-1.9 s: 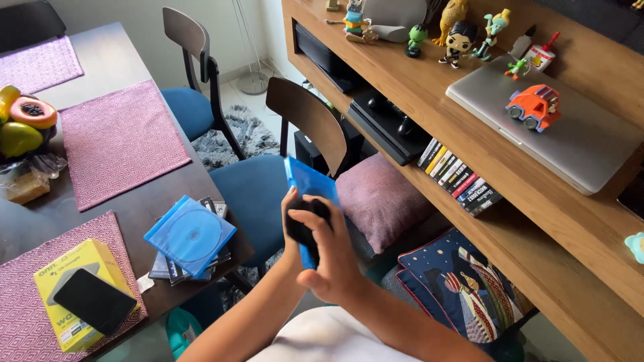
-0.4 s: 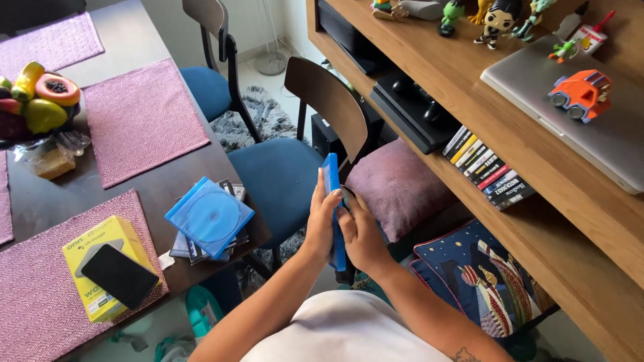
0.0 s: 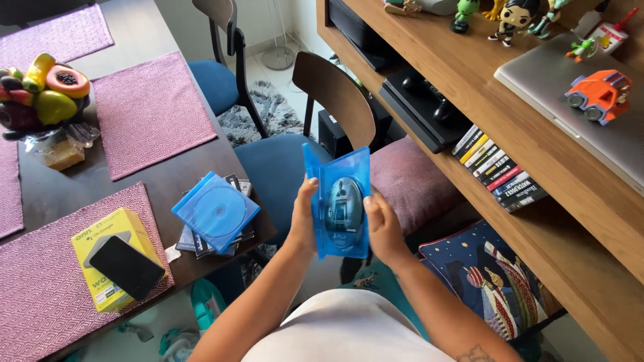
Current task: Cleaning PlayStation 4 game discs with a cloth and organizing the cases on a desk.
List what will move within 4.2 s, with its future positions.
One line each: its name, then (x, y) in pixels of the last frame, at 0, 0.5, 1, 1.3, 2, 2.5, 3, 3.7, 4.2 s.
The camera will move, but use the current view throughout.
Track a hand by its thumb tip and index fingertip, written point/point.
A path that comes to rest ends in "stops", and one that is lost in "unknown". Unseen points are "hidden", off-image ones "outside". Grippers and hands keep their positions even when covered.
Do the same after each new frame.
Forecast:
translucent blue game case with PS4 disc: (340, 204) (322, 188) (306, 191) (321, 193) (318, 186) (302, 185) (305, 187) (340, 212) (338, 204)
black cleaning cloth: (354, 266) (378, 253) (400, 191) (358, 199) (342, 214) (347, 222) (353, 226) (365, 188) (352, 184)
left hand: (318, 176)/(318, 161) (229, 180)/(272, 164) (305, 208)/(311, 212) (332, 227)/(333, 213) (327, 216)/(333, 201) (319, 215)/(325, 196) (313, 220)/(325, 199) (347, 244)/(357, 229) (351, 248)/(359, 229)
right hand: (366, 201)/(356, 196) (388, 184)/(398, 175) (383, 190)/(399, 165) (358, 211)/(363, 186) (344, 238)/(336, 224) (353, 245)/(343, 233) (361, 251)/(345, 234) (370, 203)/(359, 183) (356, 190)/(351, 180)

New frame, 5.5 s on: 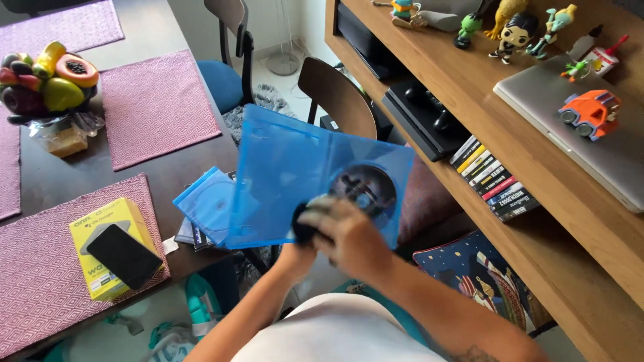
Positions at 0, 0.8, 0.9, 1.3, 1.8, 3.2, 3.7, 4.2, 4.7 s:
translucent blue game case with PS4 disc: (324, 183) (327, 193) (319, 188) (332, 190) (324, 189) (339, 177) (336, 175) (324, 198) (349, 227)
black cleaning cloth: (305, 223) (353, 164) (367, 159) (366, 162) (403, 167) (379, 247) (365, 238) (389, 251) (398, 247)
left hand: (339, 229)/(340, 203) (333, 221)/(339, 213) (328, 217)/(333, 208) (337, 218)/(343, 214) (325, 214)/(331, 201) (331, 219)/(297, 174) (315, 206)/(299, 177) (309, 194)/(301, 195) (337, 220)/(331, 212)
right hand: (310, 235)/(297, 216) (360, 169)/(346, 151) (376, 163)/(362, 148) (375, 171)/(363, 151) (411, 177)/(403, 155) (390, 200)/(379, 216) (366, 207)/(380, 232) (379, 209)/(372, 220) (395, 194)/(403, 223)

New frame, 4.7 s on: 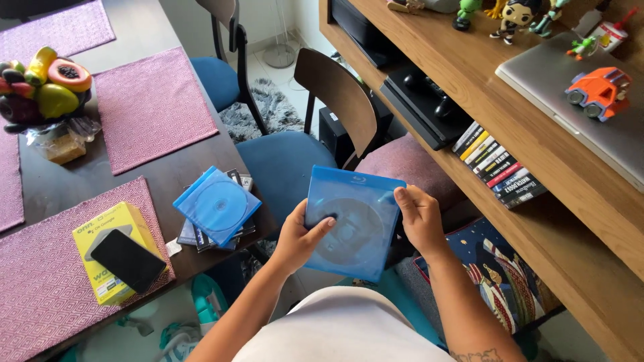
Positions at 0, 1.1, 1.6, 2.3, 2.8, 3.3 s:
translucent blue game case with PS4 disc: (350, 223) (537, 252) (559, 235) (526, 207) stops
black cleaning cloth: (401, 241) (580, 320) (550, 278) (512, 232) (451, 228) (319, 228)
left hand: (336, 217)/(331, 208) (510, 249)/(504, 240) (564, 226)/(550, 213) (505, 210)/(505, 206) (455, 221)/(450, 211) (280, 232)/(276, 222)
right hand: (396, 187)/(405, 216) (565, 310)/(579, 304) (560, 256)/(585, 246) (522, 209)/(543, 202) (460, 210)/(470, 199) (321, 230)/(322, 221)

